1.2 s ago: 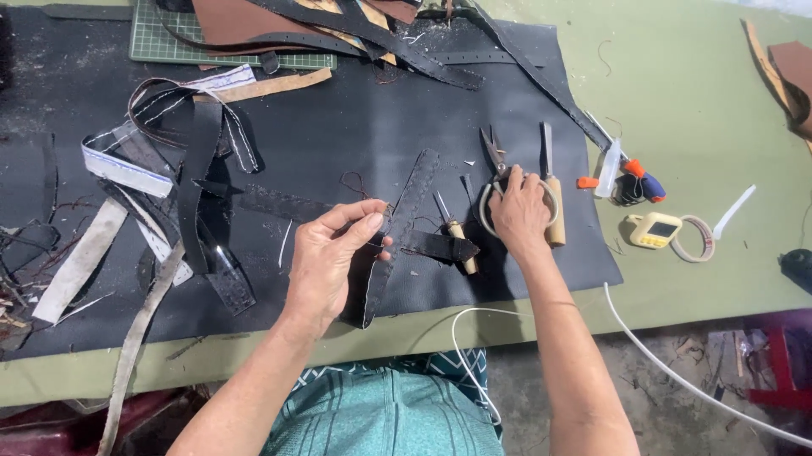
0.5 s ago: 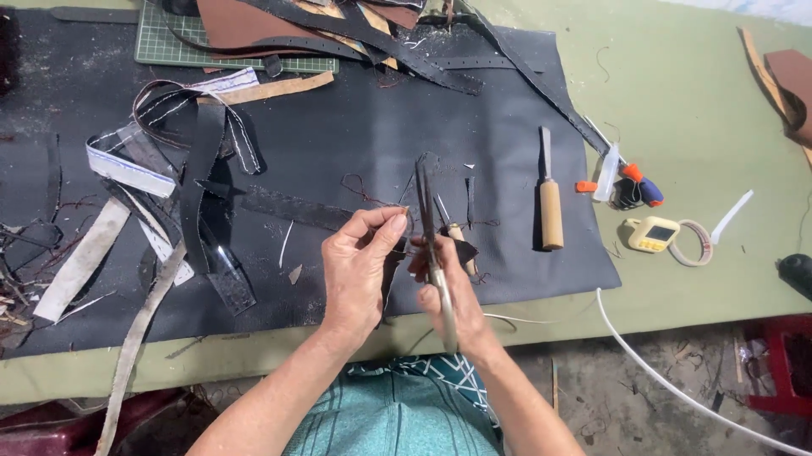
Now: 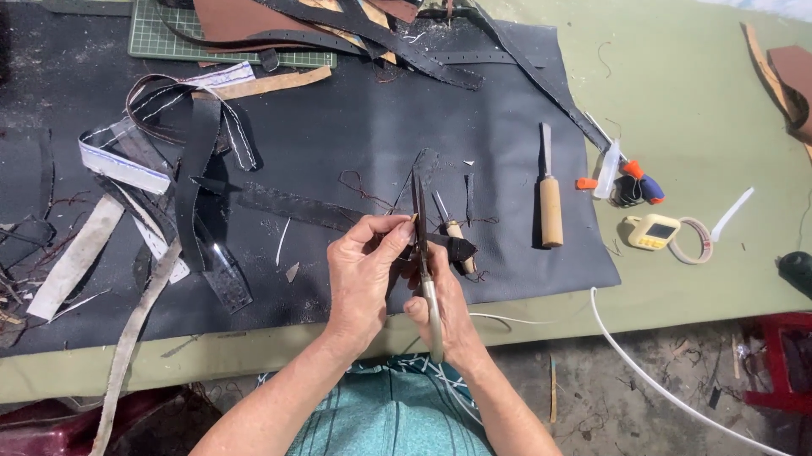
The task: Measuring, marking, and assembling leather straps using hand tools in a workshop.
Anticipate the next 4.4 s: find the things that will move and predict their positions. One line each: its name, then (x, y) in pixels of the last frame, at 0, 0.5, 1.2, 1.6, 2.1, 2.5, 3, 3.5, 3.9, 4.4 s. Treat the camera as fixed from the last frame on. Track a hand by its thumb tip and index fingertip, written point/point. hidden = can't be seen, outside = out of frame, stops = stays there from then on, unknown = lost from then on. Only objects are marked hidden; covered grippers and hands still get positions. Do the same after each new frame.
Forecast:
metal scissors with grey handles: (426, 269) (433, 273) (431, 274) (426, 275) (511, 186) stops
black leather strap with buckle: (392, 279) (401, 280) (404, 278) (400, 279) (363, 287) (368, 291) (379, 293) (368, 291) (364, 291) (359, 277)
left hand: (416, 227)/(413, 217) (425, 235)/(422, 225) (427, 239)/(423, 228) (417, 236)/(413, 226) (359, 211)/(364, 194) (388, 226)/(368, 178) (407, 265)/(405, 225) (398, 261)/(409, 230) (410, 236)/(403, 209) (346, 193)/(336, 172)
right hand: (401, 301)/(409, 247) (410, 305)/(413, 253) (408, 297)/(412, 261) (405, 297)/(410, 269) (500, 197)/(519, 171) (421, 200)/(412, 202) (435, 199)/(435, 207) (438, 207)/(433, 207) (409, 217)/(408, 211) (408, 197)/(434, 198)

